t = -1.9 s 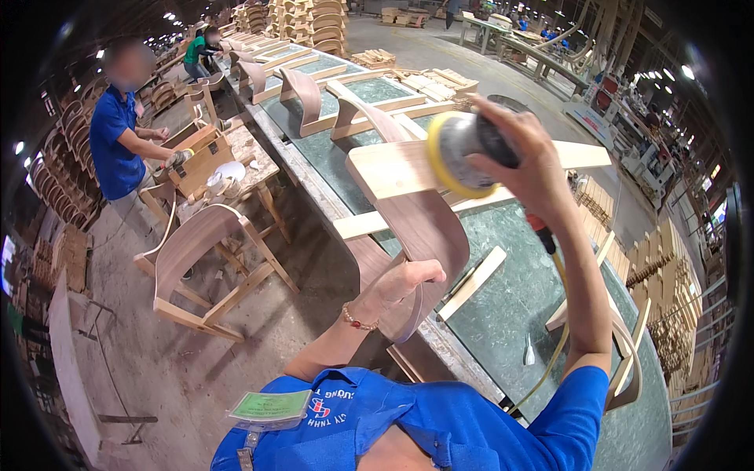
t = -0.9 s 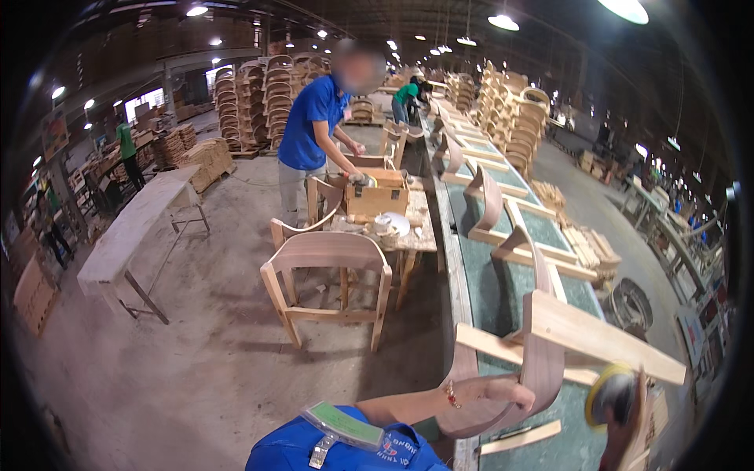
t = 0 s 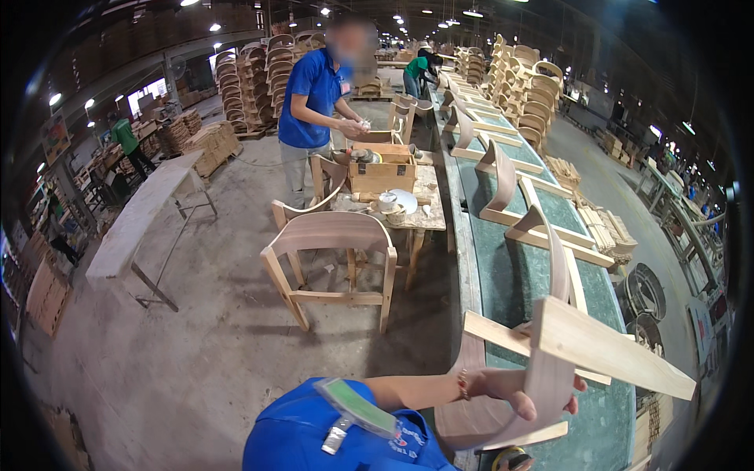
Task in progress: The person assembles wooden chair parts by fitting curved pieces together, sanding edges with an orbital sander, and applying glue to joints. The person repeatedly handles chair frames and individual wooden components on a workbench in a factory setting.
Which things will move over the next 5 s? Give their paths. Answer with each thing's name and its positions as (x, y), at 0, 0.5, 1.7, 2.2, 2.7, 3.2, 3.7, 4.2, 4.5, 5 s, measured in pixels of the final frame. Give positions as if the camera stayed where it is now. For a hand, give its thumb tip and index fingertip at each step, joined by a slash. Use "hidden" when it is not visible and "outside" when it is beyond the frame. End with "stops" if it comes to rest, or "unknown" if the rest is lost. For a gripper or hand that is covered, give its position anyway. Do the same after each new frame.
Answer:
wooden chair frame with curved backrest: (542, 394) (580, 406) outside outside (438, 395) (441, 404) (483, 419) stops
orbital sander with yellow pad: (510, 460) (504, 462) outside stops
curved pale wooden stick: (536, 434) (536, 434) (536, 434) (536, 434) (536, 434) (536, 434) (536, 434) (552, 441) (550, 388) (528, 380)
metal chisel with taped handle: (521, 430) (521, 430) (521, 430) (521, 430) (521, 430) (521, 430) (521, 430) (554, 432) (545, 382) (519, 371)
small white glue bottle: outside outside outside outside outside outside outside outside outside (512, 409)
left hand: (528, 424)/(581, 389) (616, 433)/(642, 371) unknown
right hand: (508, 459)/(532, 459) (601, 395)/(611, 378) outside outside outside outside outside outside outside (515, 416)/(525, 419)

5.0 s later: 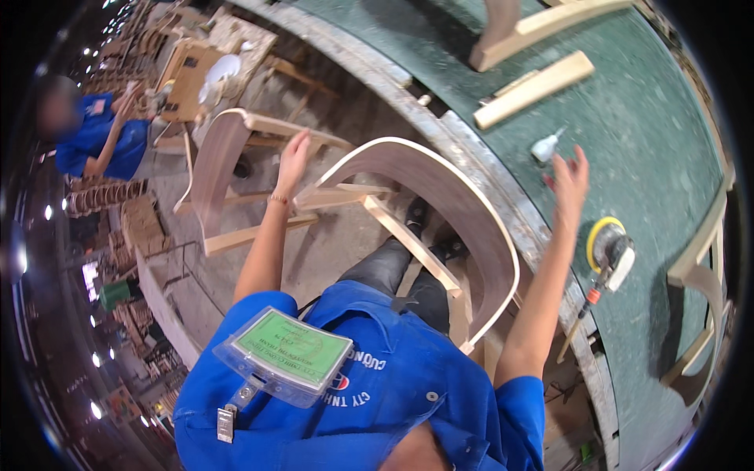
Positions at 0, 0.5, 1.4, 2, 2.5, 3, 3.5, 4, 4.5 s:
wooden chair frame with curved backrest: (436, 194) (437, 204) (446, 202) (450, 197) (463, 199) stops
orbital sander with yellow pad: (610, 250) (610, 258) (455, 317) (413, 288) (348, 190) (337, 153) (333, 159) (327, 165) (335, 158)
left hand: (315, 134)/(313, 122) (327, 179)/(332, 178) (339, 185)/(344, 180) (348, 196)/(358, 190) (345, 212)/(346, 181) (345, 208)/(346, 188) stops
right hand: (561, 156)/(578, 148) (611, 263)/(630, 260) (470, 313)/(497, 308) (434, 315)/(438, 305) (356, 205)/(372, 166) (340, 170)/(335, 132) (337, 176)/(332, 136) (334, 180)/(328, 140) (338, 176)/(333, 137)

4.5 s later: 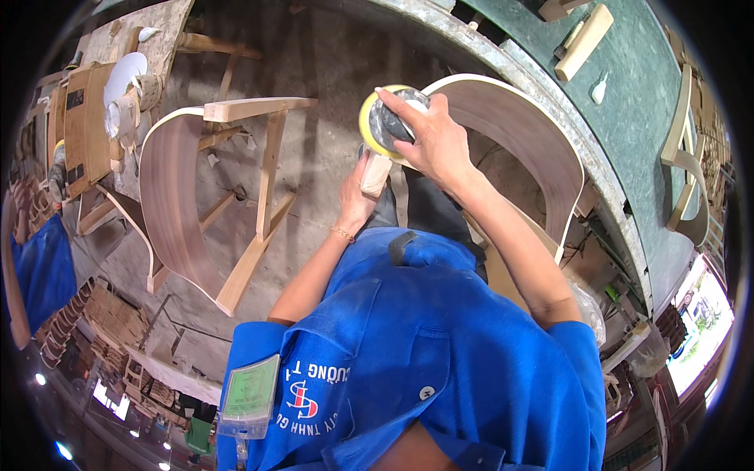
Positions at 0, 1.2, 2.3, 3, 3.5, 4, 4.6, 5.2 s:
wooden chair frame with curved backrest: (507, 126) (497, 123) (508, 138) (509, 138) (478, 125) stops
orbital sander with yellow pad: (394, 120) (441, 183) (581, 290) (555, 269) (567, 265) (568, 265) (564, 269) (552, 266)
left hand: (381, 177)/(372, 155) (361, 170)/(358, 156) (558, 249)/(529, 262) (440, 107)/(417, 58) (380, 107)/(356, 101) (379, 105)/(358, 97) stops
right hand: (401, 143)/(383, 94) (426, 204)/(422, 151) (574, 301)/(603, 292) (544, 287)/(569, 260) (559, 277)/(583, 255) (561, 274)/(583, 254) (558, 279)/(579, 259) (544, 283)/(567, 255)

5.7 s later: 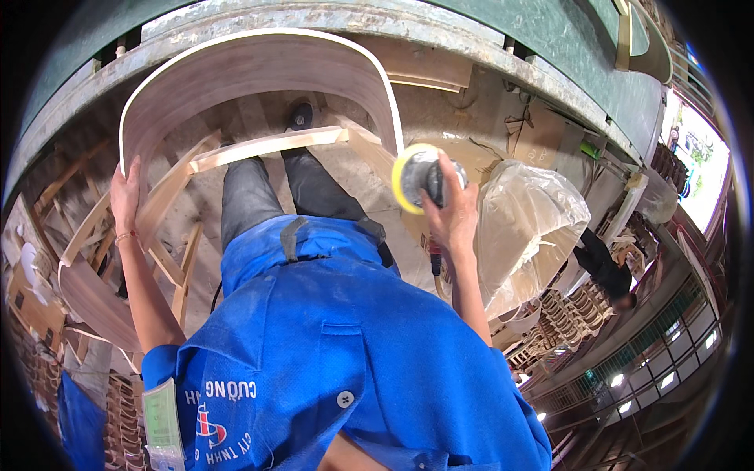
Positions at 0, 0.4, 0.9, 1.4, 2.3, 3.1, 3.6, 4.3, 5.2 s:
orbital sander with yellow pad: (425, 179) (410, 182) (434, 182) (452, 179) (465, 176) (431, 171) (404, 208) (412, 230) (450, 220)
left hand: (137, 157)/(130, 155) (137, 156)/(130, 152) (137, 156)/(128, 152) (136, 154)/(128, 148) (135, 154)/(129, 150) (135, 151)/(133, 145) (136, 152)/(129, 146) (134, 147)/(112, 142) (399, 162)/(383, 156)
right hand: (425, 197)/(443, 155) (412, 204)/(424, 159) (434, 198)/(452, 158) (447, 198)/(468, 155) (450, 196)/(470, 153) (431, 174)/(461, 143) (405, 239)/(410, 193) (406, 257)/(427, 226) (449, 233)/(483, 212)

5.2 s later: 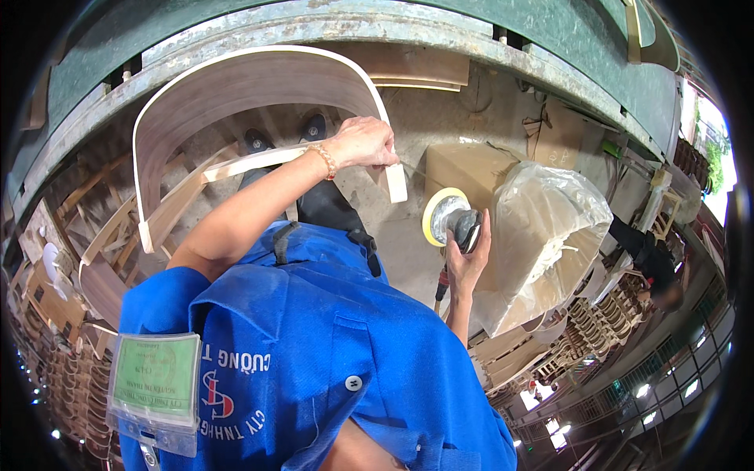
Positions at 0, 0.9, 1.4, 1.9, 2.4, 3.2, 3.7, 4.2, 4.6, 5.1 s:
orbital sander with yellow pad: (452, 221) (478, 30) outside stops
curved pale wooden stick: outside outside outside outside outside (215, 312) (190, 297) (101, 245) (73, 254) (56, 281)
metal chisel with taped handle: outside outside outside outside (62, 146) (86, 219) stops
left hand: (394, 164)/(378, 159) (259, 25)/(253, 29) outside outside/(281, 11) (116, 151)/(135, 137) (128, 208)/(136, 192) (131, 208)/(139, 194) (133, 209)/(141, 195) stops
right hand: (452, 235)/(487, 212) (481, 38)/(523, 13) outside outside (416, 27)/outside (270, 311)/(334, 180) (241, 301)/(278, 226) (177, 254)/(131, 194) (133, 245)/(84, 208) (118, 252)/(60, 194)

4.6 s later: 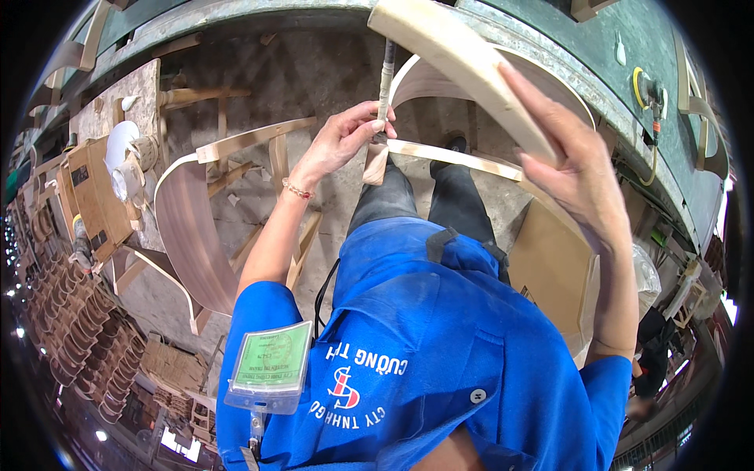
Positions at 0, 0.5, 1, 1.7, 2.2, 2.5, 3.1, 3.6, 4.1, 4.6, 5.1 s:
curved pale wooden stick: (489, 88) (564, 99) (483, 87) (582, 122) (606, 122) (506, 115) (578, 122) (582, 108) (576, 133) (496, 88) outside
metal chisel with taped handle: (385, 85) (384, 82) (392, 94) (376, 84) (396, 93) (396, 97) (371, 85) (390, 100) (265, 77) outside outside
left hand: (381, 123)/(392, 117) (380, 127)/(392, 119) (383, 129)/(394, 126) (376, 128)/(388, 120) (383, 133)/(393, 126) (382, 133)/(393, 127) (373, 127)/(384, 122) (380, 137)/(390, 132) (279, 92)/(285, 84) (401, 9)/(406, 7) (373, 142)/(351, 122)
right hand: (534, 156)/(514, 70) (555, 152)/(562, 42) (526, 160)/(506, 71) (566, 193)/(593, 99) (578, 186)/(612, 95) (545, 197)/(533, 103) (563, 177)/(589, 93) (550, 186)/(564, 91) (567, 164)/(583, 96) (497, 93)/(516, 56) (610, 127)/(613, 116)

